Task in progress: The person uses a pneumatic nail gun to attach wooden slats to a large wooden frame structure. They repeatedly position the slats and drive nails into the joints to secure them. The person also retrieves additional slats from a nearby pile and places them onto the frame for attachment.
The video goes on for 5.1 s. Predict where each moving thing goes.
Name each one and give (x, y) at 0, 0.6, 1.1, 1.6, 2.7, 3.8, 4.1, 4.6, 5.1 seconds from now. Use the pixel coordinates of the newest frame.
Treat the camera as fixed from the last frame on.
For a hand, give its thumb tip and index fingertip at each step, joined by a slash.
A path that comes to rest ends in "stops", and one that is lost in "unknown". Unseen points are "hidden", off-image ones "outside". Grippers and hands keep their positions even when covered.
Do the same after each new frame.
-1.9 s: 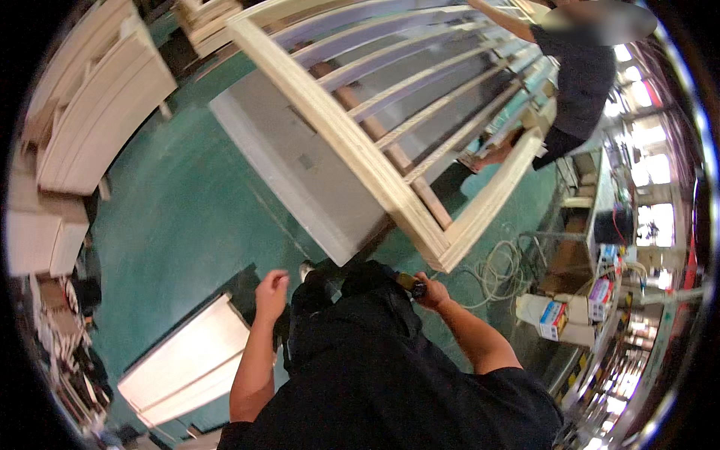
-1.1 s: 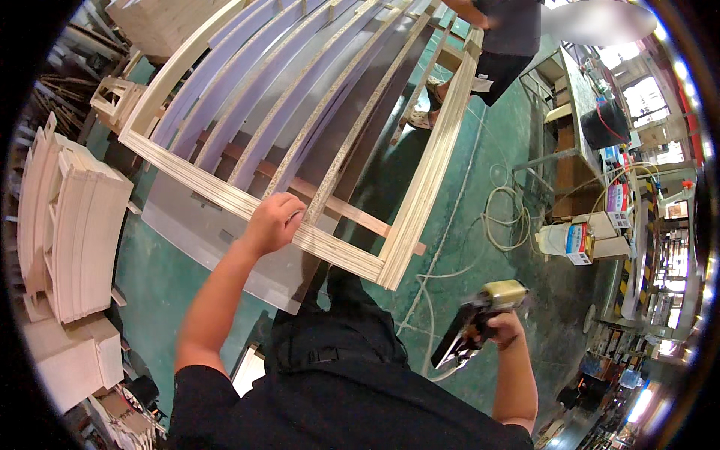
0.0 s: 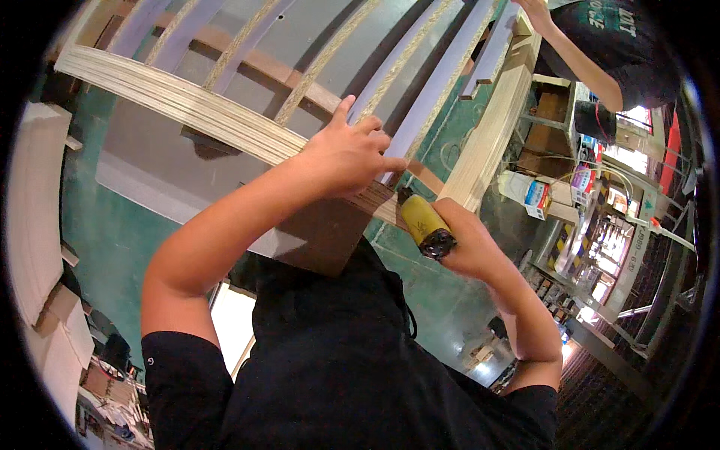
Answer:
yellow and black pneumatic nail gun: (425, 224) (429, 219) (432, 214) (432, 216) (392, 176) (391, 177) (394, 178) (364, 147) (333, 148)
left hand: (364, 170)/(402, 163) (374, 172)/(401, 164) (369, 173)/(404, 163) (364, 164)/(399, 163) (319, 138)/(352, 137) (318, 141)/(354, 138) (316, 137)/(350, 135) (265, 102)/(291, 95) (270, 110)/(306, 106)
right hand: (433, 240)/(427, 214) (430, 242)/(426, 215) (434, 238)/(430, 216) (431, 241)/(428, 215) (394, 210)/(382, 175) (386, 212)/(376, 179) (396, 215)/(379, 177) (365, 190)/(354, 150) (332, 183)/(323, 150)

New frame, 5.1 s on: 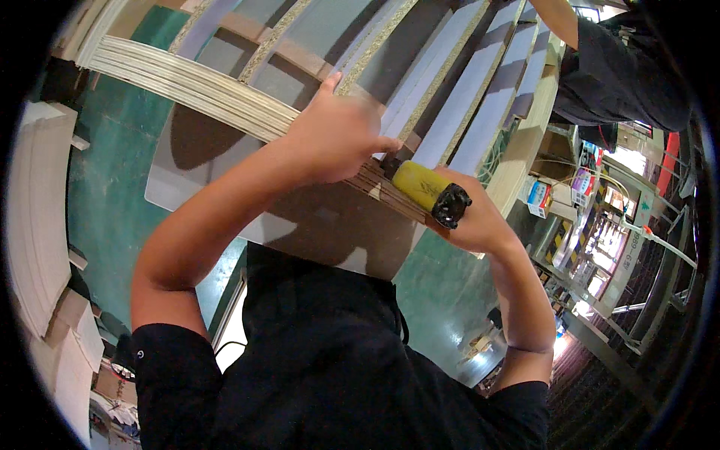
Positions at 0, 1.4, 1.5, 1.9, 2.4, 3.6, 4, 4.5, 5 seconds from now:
yellow and black pneumatic nail gun: (428, 189) (433, 190) (437, 190) (433, 193) (433, 194) (432, 194) (434, 194) (432, 195) (380, 156)
left hand: (361, 143)/(394, 142) (360, 144)/(389, 141) (355, 139)/(385, 130) (352, 150)/(366, 139) (351, 150)/(361, 141) (350, 149)/(355, 144) (351, 149)/(352, 143) (354, 148)/(356, 140) (312, 105)/(344, 98)
right hand: (426, 217)/(419, 189) (429, 219)/(424, 190) (431, 220)/(426, 190) (429, 220)/(425, 190) (429, 220)/(428, 194) (431, 219)/(427, 194) (432, 220)/(427, 192) (432, 220)/(433, 199) (384, 189)/(376, 157)

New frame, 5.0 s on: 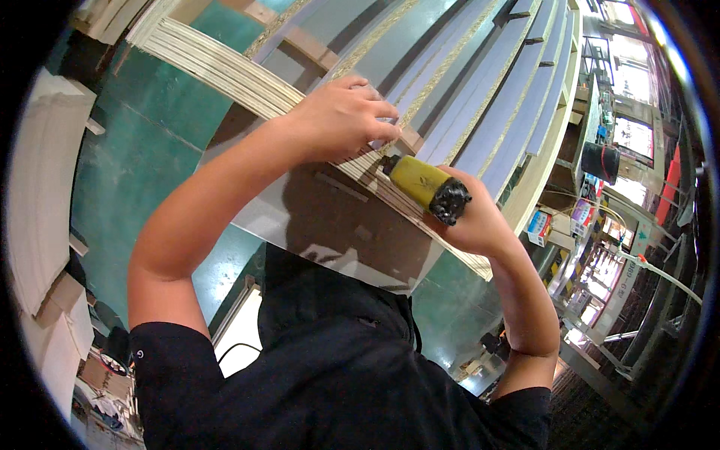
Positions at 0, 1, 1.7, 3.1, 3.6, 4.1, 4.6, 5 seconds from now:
yellow and black pneumatic nail gun: (426, 187) (428, 184) (379, 118) (401, 130) (316, 108) (299, 78) (308, 76) (305, 79)
left hand: (367, 132)/(397, 131) (366, 134)/(389, 136) (310, 94)/(334, 92) (284, 55)/(310, 49) (251, 66)/(280, 54) (249, 58)/(278, 58) stops
right hand: (427, 216)/(422, 187) (426, 213)/(424, 187) (375, 156)/(374, 130) (398, 169)/(388, 140) (310, 143)/(317, 113) (293, 109)/(293, 82) (294, 111)/(299, 82) (295, 112)/(303, 86)

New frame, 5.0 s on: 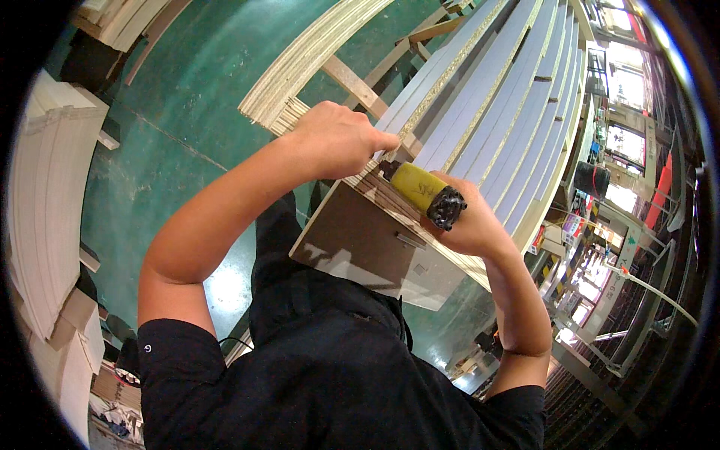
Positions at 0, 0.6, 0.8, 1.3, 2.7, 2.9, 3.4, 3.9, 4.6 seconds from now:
yellow and black pneumatic nail gun: (426, 193) (476, 256) (504, 310) (483, 328) (560, 203) (566, 191) (562, 181) hidden hidden
left hand: (363, 148)/(386, 147) (348, 139)/(374, 135) (332, 125)/(354, 120) (457, 329)/(462, 326) (562, 215)/(560, 212) (565, 200)/(562, 198) (555, 180)/(553, 177) (529, 196)/(529, 194) (480, 268)/(481, 265)
right hand: (421, 220)/(423, 198) (471, 275)/(478, 258) (491, 322)/(502, 308) (481, 326)/(481, 323) (550, 212)/(553, 208) (560, 198)/(561, 198) (562, 187)/(563, 188) (524, 227)/(521, 226) (459, 261)/(455, 258)

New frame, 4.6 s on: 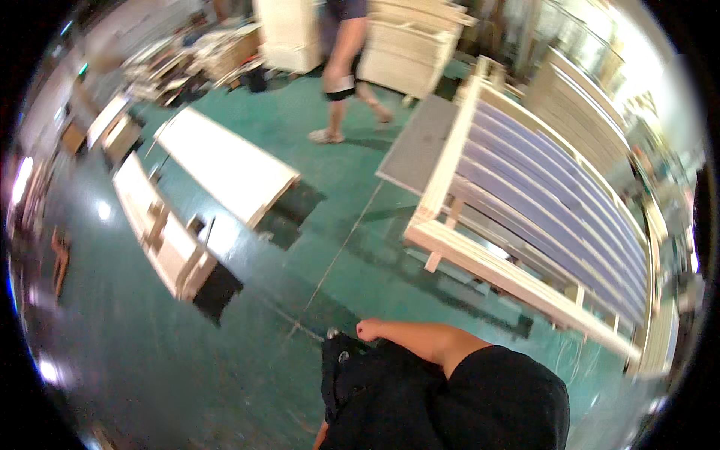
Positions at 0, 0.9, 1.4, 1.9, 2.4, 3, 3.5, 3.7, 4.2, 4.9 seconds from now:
left hand: (331, 405)/(333, 408) (409, 245)/(405, 235) (345, 286)/(361, 243) unknown
right hand: (358, 335)/(359, 335) (498, 276)/(501, 266) (455, 280)/(454, 272) (283, 241)/(283, 240) (276, 210)/(278, 211) (292, 212)/(296, 216) (309, 256)/(311, 260) (314, 261)/(316, 267) (351, 355)/(355, 356) (367, 361)/(367, 362)

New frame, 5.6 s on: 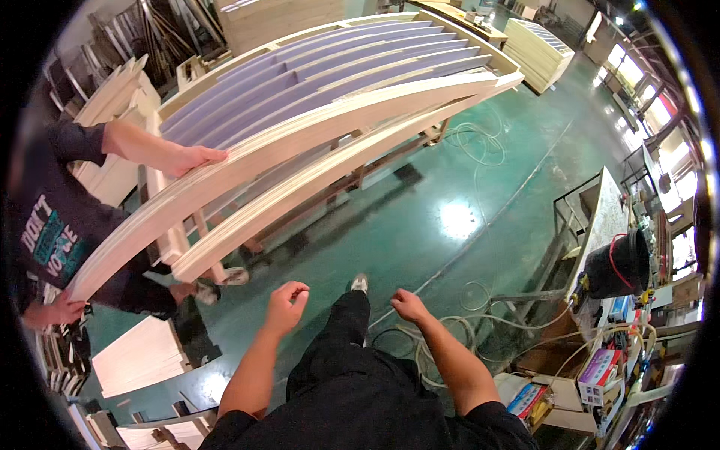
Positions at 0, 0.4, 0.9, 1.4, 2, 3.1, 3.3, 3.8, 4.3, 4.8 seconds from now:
left hand: (306, 293)/(306, 290) (381, 218)/(380, 218) (398, 176)/(396, 177) (375, 163)/(368, 158) (351, 149)/(345, 145) (309, 197)/(300, 173) (300, 191)/(291, 168) (302, 178)/(293, 152) (299, 166)/(288, 138) (381, 345)/(369, 345)
right hand: (392, 302)/(395, 300) (427, 210)/(427, 207) (448, 145)/(446, 140) (454, 126)/(450, 119) (439, 122)/(426, 106) (408, 139)/(395, 123) (391, 128)/(381, 118) (396, 134)/(392, 115) (514, 310)/(517, 308) (567, 296)/(571, 300)

